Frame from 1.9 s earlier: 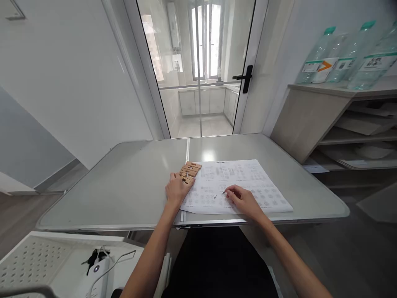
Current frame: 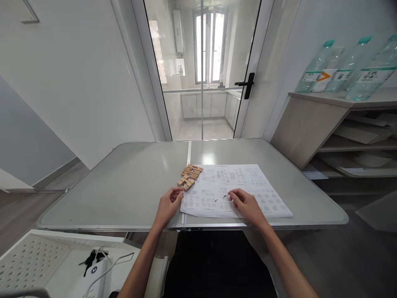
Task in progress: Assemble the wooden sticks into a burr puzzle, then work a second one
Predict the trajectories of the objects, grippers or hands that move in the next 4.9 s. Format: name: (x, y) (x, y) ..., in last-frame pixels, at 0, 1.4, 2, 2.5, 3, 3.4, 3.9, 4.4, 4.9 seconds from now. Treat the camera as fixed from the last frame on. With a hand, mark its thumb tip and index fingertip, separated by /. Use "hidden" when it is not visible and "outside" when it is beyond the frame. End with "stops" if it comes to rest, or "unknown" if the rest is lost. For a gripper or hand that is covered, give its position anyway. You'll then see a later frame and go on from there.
left hand: (183, 193)/(183, 192) (182, 192)/(183, 192) (182, 192)/(183, 192) (182, 192)/(183, 192) (182, 192)/(183, 192) (182, 192)/(183, 192) (183, 192)/(183, 192) (201, 180)/(196, 170) (217, 180)/(206, 168)

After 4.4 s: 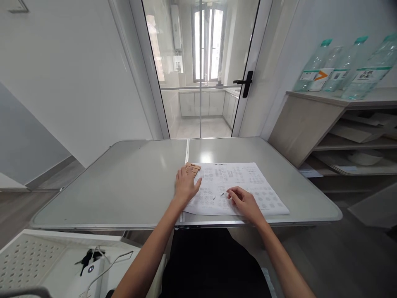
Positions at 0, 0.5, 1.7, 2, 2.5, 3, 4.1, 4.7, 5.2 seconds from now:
flat wooden slat with side notch: (187, 173) (186, 171) (196, 185) (199, 190) (203, 197) (203, 198) (202, 200) (202, 199) (197, 196)
flat wooden slat with cross-shaped notch: (192, 171) hidden (203, 184) (206, 195) (204, 195) (204, 200) stops
flat wooden slat with long slot: (194, 166) hidden (211, 184) (214, 192) stops
left hand: (199, 179)/(194, 169) (215, 178)/(204, 166) (218, 206)/(221, 191) (213, 206)/(215, 188) (212, 203)/(207, 184) (213, 206)/(206, 186) (209, 210)/(202, 189) (207, 210)/(200, 188) (201, 206)/(199, 184)
right hand: (229, 191)/(227, 195) (229, 190)/(227, 195) (228, 191)/(227, 195) (228, 191)/(227, 195) (228, 192)/(227, 195) (228, 192)/(227, 195) (225, 193)/(225, 195) (217, 195)/(222, 197) (217, 196)/(220, 196)

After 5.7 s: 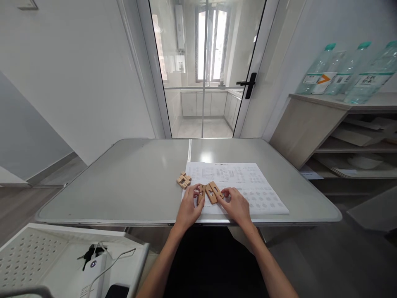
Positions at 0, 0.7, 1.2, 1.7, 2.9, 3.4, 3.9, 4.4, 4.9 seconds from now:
flat wooden slat with side notch: (200, 193) (197, 191) (199, 192) (211, 187) (212, 190) stops
left hand: (204, 198)/(202, 186) (198, 196)/(198, 186) (199, 193)/(201, 192) (209, 189)/(210, 190) (208, 190)/(211, 192) (209, 191)/(209, 189) (208, 190)/(206, 190) (211, 190)/(211, 202) (211, 190)/(211, 202)

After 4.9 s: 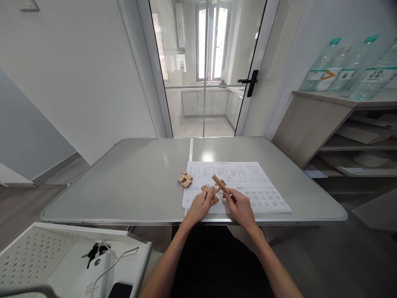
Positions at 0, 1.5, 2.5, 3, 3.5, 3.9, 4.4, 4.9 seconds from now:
flat wooden slat with side notch: (216, 190) (217, 188) (218, 186) (211, 182) (205, 178) (213, 183) (221, 203) (222, 203)
flat wooden slat with cross-shaped notch: (214, 199) (214, 199) (214, 199) (214, 199) (214, 193) (222, 182) (231, 180) (227, 192)
flat wooden slat with long slot: (221, 185) (216, 191) (215, 190) (210, 186) (204, 183) (211, 186) (217, 198) (217, 199)
left hand: (213, 189)/(213, 201) (216, 192)/(217, 199) (215, 191)/(216, 199) (209, 187)/(211, 194) (203, 184)/(206, 191) (209, 188)/(211, 192) (214, 191)/(214, 199) (214, 191)/(216, 197)
right hand: (226, 194)/(222, 193) (221, 199)/(217, 196) (222, 198)/(217, 190) (219, 198)/(217, 192) (215, 196)/(219, 197) (228, 181)/(226, 189) (240, 180)/(238, 189) (232, 185)/(233, 200)

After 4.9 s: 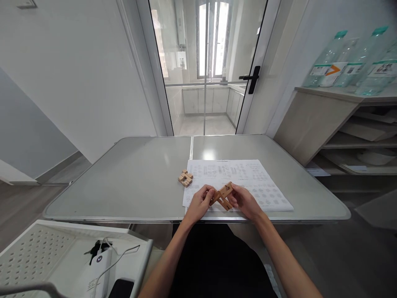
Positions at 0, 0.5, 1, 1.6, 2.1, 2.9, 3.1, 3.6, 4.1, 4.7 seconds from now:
flat wooden slat with side notch: (222, 201) (222, 202) (224, 202) (221, 204) (221, 204) (220, 199) (221, 199) (222, 202) (221, 205) (227, 191)
flat wooden slat with cross-shaped notch: (226, 190) (227, 193) (222, 197) (218, 199) (217, 199) (217, 194) (217, 196) (216, 199) (213, 202) (227, 190)
flat wooden slat with long slot: (216, 197) (218, 199) (221, 199) (219, 200) (219, 199) (219, 195) (219, 196) (219, 199) (217, 202) (228, 191)
left hand: (214, 189)/(215, 196) (215, 191)/(217, 197) (216, 191)/(218, 197) (214, 190)/(216, 196) (214, 189)/(216, 194) (216, 195)/(216, 190) (214, 191)/(216, 191) (215, 191)/(214, 194) (211, 189)/(211, 196) (209, 186)/(212, 187)
right hand: (232, 183)/(233, 198) (231, 184)/(234, 198) (227, 188)/(226, 196) (225, 192)/(221, 191) (222, 192)/(220, 190) (219, 188)/(218, 188) (219, 189)/(217, 189) (220, 192)/(216, 193) (220, 194)/(215, 197) (235, 184)/(231, 185)

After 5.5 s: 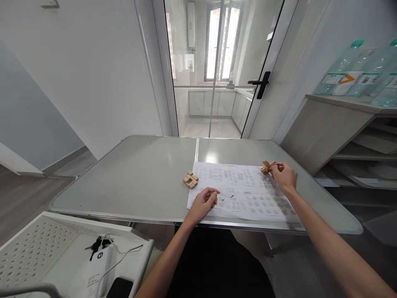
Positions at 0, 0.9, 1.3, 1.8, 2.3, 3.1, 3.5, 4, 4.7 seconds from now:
pale notched wooden block: (194, 177) (194, 177) (193, 177) (193, 173) (212, 165) (218, 165) (224, 158) (223, 161) (220, 160)
pale notched wooden block: (188, 183) (188, 183) (189, 182) (188, 177) (206, 168) (211, 167) (209, 161) (210, 163) (212, 163)
pale notched wooden block: (191, 180) (191, 180) (191, 179) (191, 173) (209, 163) (214, 158) (213, 152) stops
left hand: (219, 193)/(220, 195) (212, 190)/(214, 192) (199, 183)/(188, 169) (197, 177)/(191, 170) (215, 173)/(211, 161) (217, 177)/(214, 162) (213, 168)/(211, 156) (216, 169)/(212, 158) (217, 171)/(214, 158)
right hand: (274, 167)/(274, 167) (244, 171)/(243, 168) (230, 166)/(229, 166) (226, 163)/(225, 165) (224, 160)/(222, 163) (220, 173)/(216, 160) (223, 163)/(224, 157) (221, 162)/(219, 166) (223, 161)/(219, 167)

